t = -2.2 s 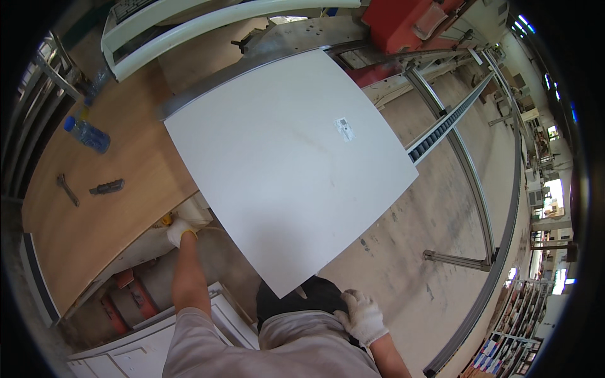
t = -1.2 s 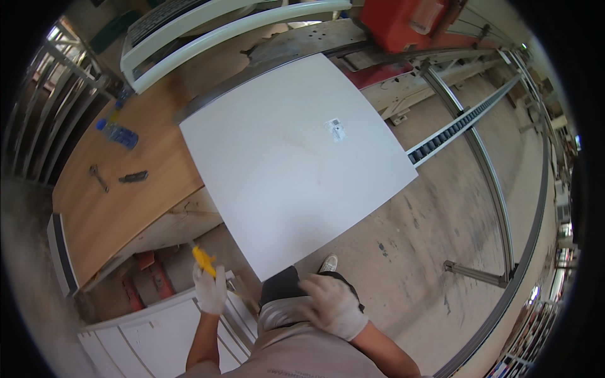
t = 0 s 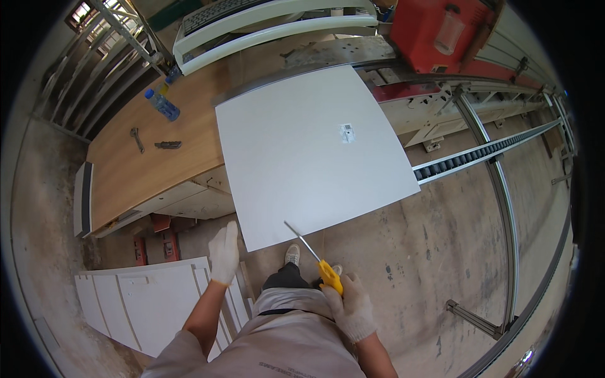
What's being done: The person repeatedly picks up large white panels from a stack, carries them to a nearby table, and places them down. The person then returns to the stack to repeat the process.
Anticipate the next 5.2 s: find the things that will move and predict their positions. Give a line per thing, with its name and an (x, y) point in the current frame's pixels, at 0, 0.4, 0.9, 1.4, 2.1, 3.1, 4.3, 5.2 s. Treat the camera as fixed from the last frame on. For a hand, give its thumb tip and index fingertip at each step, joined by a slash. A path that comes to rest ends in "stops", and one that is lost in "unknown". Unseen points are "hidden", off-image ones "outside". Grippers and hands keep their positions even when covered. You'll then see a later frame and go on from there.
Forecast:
square white panel with label: (310, 156) (310, 156) (310, 156) (310, 156) (310, 156) (309, 176) (378, 128) (456, 114)
yellow air blow gun: (329, 275) (229, 243) (236, 234) (228, 211) (219, 187) (213, 184) stops
left hand: (235, 228)/(238, 237) (257, 275)/(250, 265) (243, 247)/(242, 243) (237, 183)/(236, 186) (226, 191)/(226, 196) (224, 196)/(227, 193) (325, 140)/(321, 161) (398, 216)/(384, 222)
right hand: (328, 289)/(335, 280) (231, 257)/(234, 232) (231, 251)/(232, 234) (320, 268)/(322, 259) (312, 275)/(319, 264) (336, 280)/(327, 287) (385, 192)/(382, 190) (446, 145)/(443, 147)

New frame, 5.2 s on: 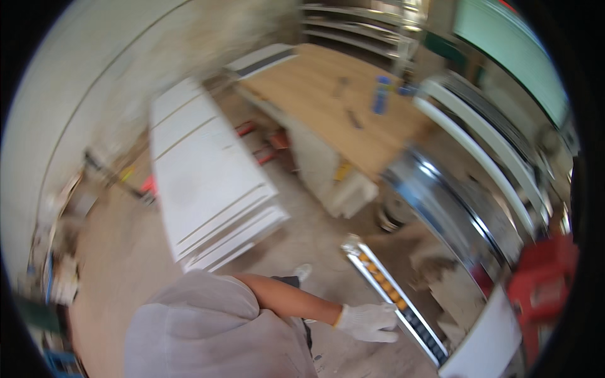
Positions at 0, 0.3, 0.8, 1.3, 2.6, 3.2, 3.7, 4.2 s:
yellow air blow gun: (341, 172) (341, 172) (341, 172) (341, 172) (341, 172) (348, 192) (225, 200) (257, 241)
small narrow white strip: hidden (221, 135) (221, 135) (219, 135) (298, 91) stops
left hand: (390, 334)/(381, 326) (230, 240)/(226, 245) (194, 241)/(193, 247) (210, 235)/(199, 244) (199, 232)/(193, 243) (183, 258)/(181, 269) (183, 267)/(184, 279) (201, 266)/(204, 278)
right hand: (457, 350)/(454, 348) (371, 310)/(370, 311) (291, 249)/(297, 253) (228, 151)/(234, 141) (354, 209)/(361, 212) (349, 192)/(352, 195) (225, 212)/(230, 217) (268, 248)/(278, 253)

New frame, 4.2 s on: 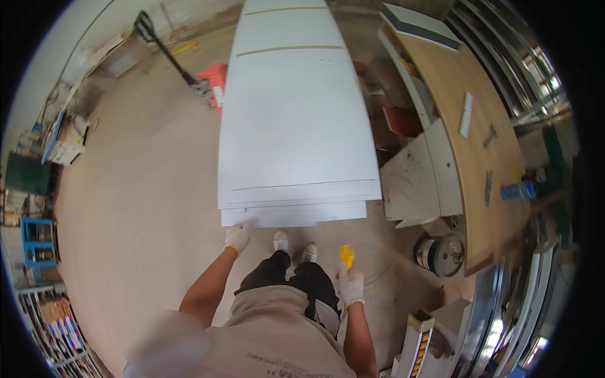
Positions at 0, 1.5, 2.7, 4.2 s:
yellow air blow gun: (346, 256) (441, 217) stops
long white panel with label: (288, 27) (288, 27) (274, 27) (294, 127)
left hand: (249, 221)/(243, 233) (201, 199)/(195, 208) (253, 52)/(248, 66) (217, 142)/(213, 144)
right hand: (347, 260)/(349, 265) (365, 225)/(371, 227) (266, 130)/(271, 131) (280, 213)/(281, 227)

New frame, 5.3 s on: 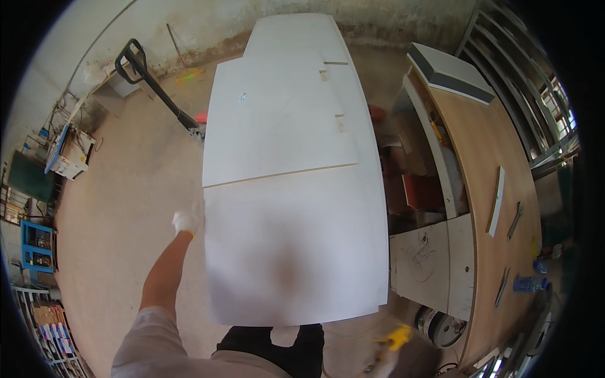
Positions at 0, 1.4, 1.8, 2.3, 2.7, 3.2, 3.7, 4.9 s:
yellow air blow gun: (398, 337) (383, 233) (309, 174) (279, 277) (379, 351) (356, 347) outside outside
notched white panel: (279, 118) (248, 172) (236, 197) (233, 198) (237, 212) (262, 248) (282, 277) outside
left hand: (201, 211)/(194, 207) (181, 242)/(191, 260) (185, 281)/(196, 297) (186, 275)/(195, 290) (189, 281)/(202, 292) (233, 323)/(239, 322) (202, 274)/(218, 278) outside
right hand: (386, 346)/(382, 343) (380, 239)/(368, 251) (314, 168)/(322, 183) (294, 288)/(300, 296) (380, 349)/(366, 351) (348, 331)/(343, 326) (341, 362)/(355, 357) outside

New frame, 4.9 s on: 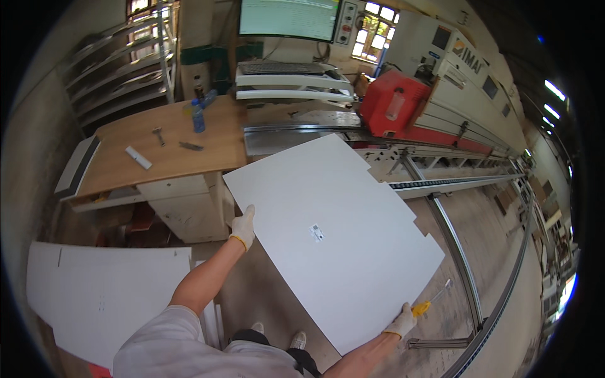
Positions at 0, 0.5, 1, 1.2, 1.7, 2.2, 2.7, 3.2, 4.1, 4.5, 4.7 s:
yellow air blow gun: (421, 308) (374, 298) (391, 290) (411, 276) (439, 251) (338, 283) (190, 298) (265, 300) (289, 289) (368, 274) (420, 292)
notched white panel: (336, 232) (342, 164) (372, 179) (393, 171) (419, 176) (506, 228) stops
long white panel with label: (109, 302) (109, 302) (109, 302) (109, 302) (109, 302) (125, 315) (125, 314) (133, 316) (165, 325) (208, 310) (231, 300)
left hand: (251, 205)/(255, 220) (282, 255)/(277, 272) (317, 243)/(313, 257) (341, 239)/(336, 254) (380, 235)/(367, 251) outside (195, 367)/(213, 373) (204, 368)/(215, 367) outside outside/(160, 375) (153, 369)/(159, 360)
right hand: (406, 304)/(408, 302) (362, 286)/(367, 286) (383, 274)/(376, 282) (404, 264)/(399, 267) (431, 244)/(430, 249) (414, 257)/(417, 256) (187, 298)/(195, 296) (259, 303)/(269, 309) (278, 295)/(280, 289) (352, 277)/(355, 270) (406, 293)/(408, 288)

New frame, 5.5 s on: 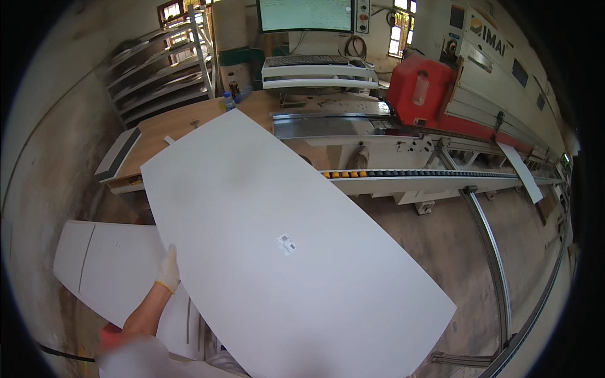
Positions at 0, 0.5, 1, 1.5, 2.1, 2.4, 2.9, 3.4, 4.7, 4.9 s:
yellow air blow gun: hidden hidden hidden hidden hidden hidden hidden hidden (412, 323) (439, 319)
long white panel with label: (284, 250) (312, 260) (338, 259) (353, 253) (357, 269) (379, 246) (436, 220) (462, 218) (476, 192) (476, 192)
left hand: (173, 245)/(185, 243) (206, 216)/(214, 222) (251, 200)/(249, 213) (263, 202)/(258, 218) (276, 221)/(271, 236) (285, 221)/(275, 243) (315, 217)/(299, 241) (355, 213)/(344, 235) (421, 256)/(406, 263) (349, 284)/(336, 286)
right hand: outside/(411, 372) outside outside outside outside outside outside outside (411, 318)/(406, 320) (449, 311)/(435, 321)

